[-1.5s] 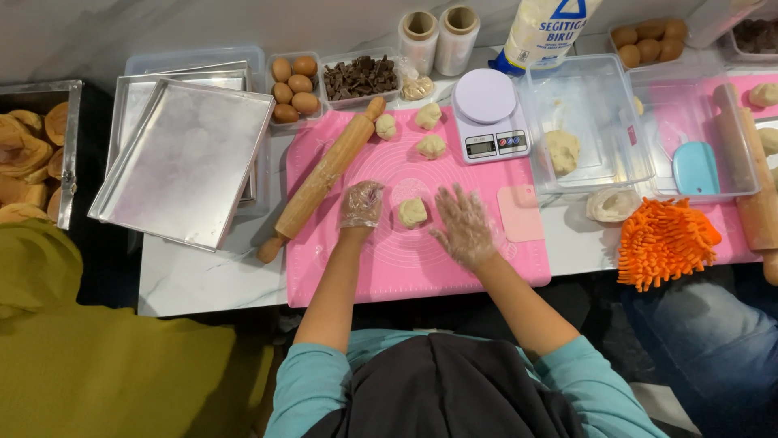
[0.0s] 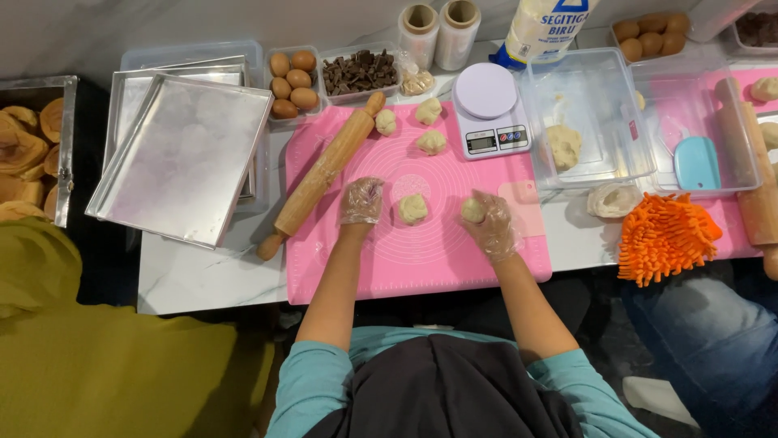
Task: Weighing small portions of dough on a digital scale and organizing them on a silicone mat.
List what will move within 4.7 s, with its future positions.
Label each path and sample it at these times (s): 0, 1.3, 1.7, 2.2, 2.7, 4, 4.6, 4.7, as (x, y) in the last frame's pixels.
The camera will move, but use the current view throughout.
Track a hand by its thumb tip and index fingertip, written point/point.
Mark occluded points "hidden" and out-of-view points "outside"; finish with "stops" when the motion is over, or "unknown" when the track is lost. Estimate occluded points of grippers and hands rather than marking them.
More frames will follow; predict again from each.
round dough ball: (473, 211) (461, 203) (461, 196) (498, 85) (494, 87) (492, 89) (441, 208) (446, 211)
squarish dough lump: (412, 208) (412, 208) (412, 208) (412, 208) (412, 208) (396, 197) stops
left hand: (377, 190)/(383, 184) (377, 194)/(384, 184) (377, 191)/(383, 184) (377, 189)/(384, 183) (376, 189)/(382, 183) (400, 208)/(398, 186) (413, 211)/(416, 196) (430, 219)/(431, 200)
right hand: (455, 219)/(474, 189) (447, 220)/(465, 178) (449, 210)/(465, 177) (490, 99)/(506, 70) (533, 70)/(555, 46) (485, 102)/(503, 73) (439, 231)/(439, 197) (440, 228)/(444, 196)

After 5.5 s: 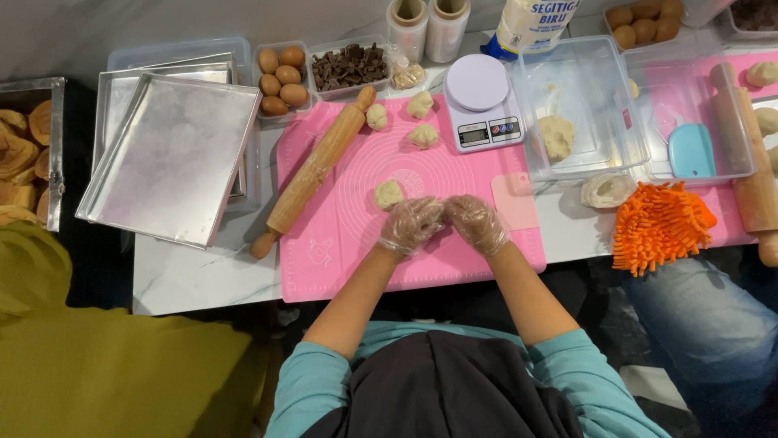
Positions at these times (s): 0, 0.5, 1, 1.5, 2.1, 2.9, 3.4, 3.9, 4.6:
round dough ball: (443, 214) (445, 218) (434, 213) (432, 212) (430, 214) (428, 224) (424, 223) (435, 213) (513, 105)
pink dough scraper: (514, 201) (513, 201) (464, 200) (446, 202) (493, 181) (510, 199) stops
small dough scrap: hidden hidden hidden hidden (446, 204) (475, 199) stops
left hand: (449, 226)/(450, 212) (445, 231)/(448, 208) (432, 230)/(432, 206) (429, 228)/(429, 203) (434, 235)/(426, 213) (433, 236)/(435, 214) (436, 237)/(433, 230) (451, 228)/(424, 181) (355, 187)/(353, 177)
right hand: (448, 205)/(444, 214) (517, 209)/(558, 199) (466, 207)/(480, 184) (451, 214)/(455, 189) (488, 187)/(513, 170) (468, 212)/(471, 193) (637, 90)/(704, 59) (442, 196)/(426, 189) (503, 118)/(514, 91)

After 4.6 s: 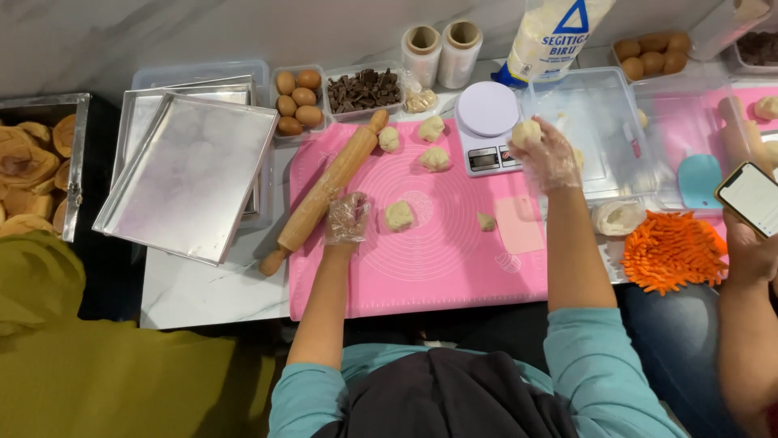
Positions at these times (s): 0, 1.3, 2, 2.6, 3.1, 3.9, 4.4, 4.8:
round dough ball: (525, 134) (500, 102) (501, 102) (449, 211) (441, 233) stops
pink dough scraper: (519, 224) (519, 224) (519, 224) (519, 224) (519, 224) (516, 220) (464, 220) (457, 223)
left hand: (366, 207)/(365, 197) (362, 207)/(365, 199) (364, 206)/(368, 198) (370, 212)/(373, 200) (446, 248)/(446, 238) (437, 245)/(437, 221) (440, 245)/(442, 225) (441, 246)/(441, 229)
right hand: (515, 146)/(526, 120) (508, 224)/(519, 203) (489, 113)/(512, 87) (449, 217)/(453, 196) (448, 238)/(445, 226) (504, 239)/(539, 221) (463, 230)/(478, 212) (466, 217)/(462, 230)

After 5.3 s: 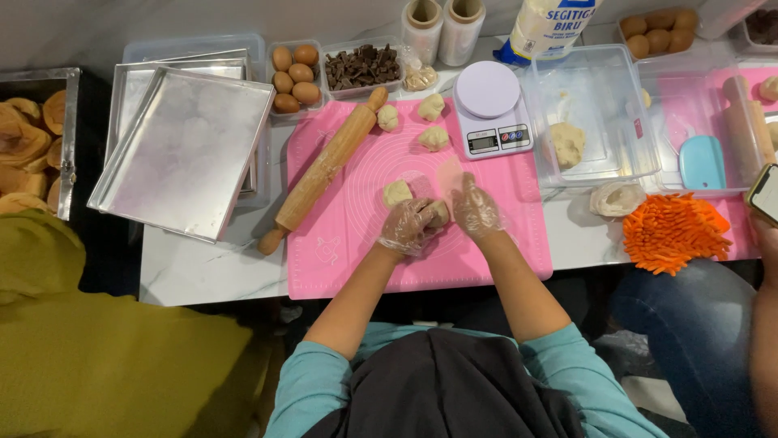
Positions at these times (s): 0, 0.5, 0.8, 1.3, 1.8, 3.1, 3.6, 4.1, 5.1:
round dough ball: (436, 214) (440, 218) (434, 215) (504, 152) (488, 88) (490, 88) (490, 88) (490, 89) (434, 216)
pink dough scraper: (452, 186) (511, 206) stops
left hand: (441, 235)/(439, 213) (450, 227)/(445, 210) (447, 226)/(435, 206) (383, 182)/(378, 166) (375, 183)/(369, 172) (369, 184)/(366, 173) (370, 185)/(368, 173) (370, 186)/(370, 174) (432, 232)/(426, 191)
right hand: (452, 194)/(469, 175) (488, 206)/(508, 178) (432, 230)/(438, 197) (498, 152)/(508, 137) (490, 89)/(502, 70) (499, 207)/(519, 183) (500, 205)/(518, 183) (490, 100)/(506, 69) (438, 226)/(440, 204)

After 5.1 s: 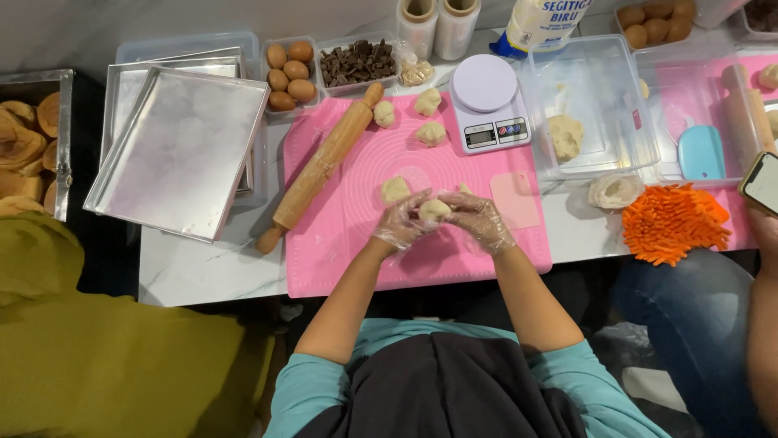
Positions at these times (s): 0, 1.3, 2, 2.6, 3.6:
round dough ball: (434, 212) (434, 220) (430, 220) (427, 223) (507, 114)
pink dough scraper: (515, 201) (503, 190) (445, 213) (469, 189) (512, 204)
left hand: (432, 228)/(426, 187) (448, 233)/(438, 204) (436, 230)/(431, 210) (444, 235)/(438, 222) (369, 184)/(363, 168)
right hand: (438, 222)/(440, 199) (495, 198)/(519, 182) (453, 218)/(457, 215) (460, 193)/(482, 175) (503, 112)/(516, 103)

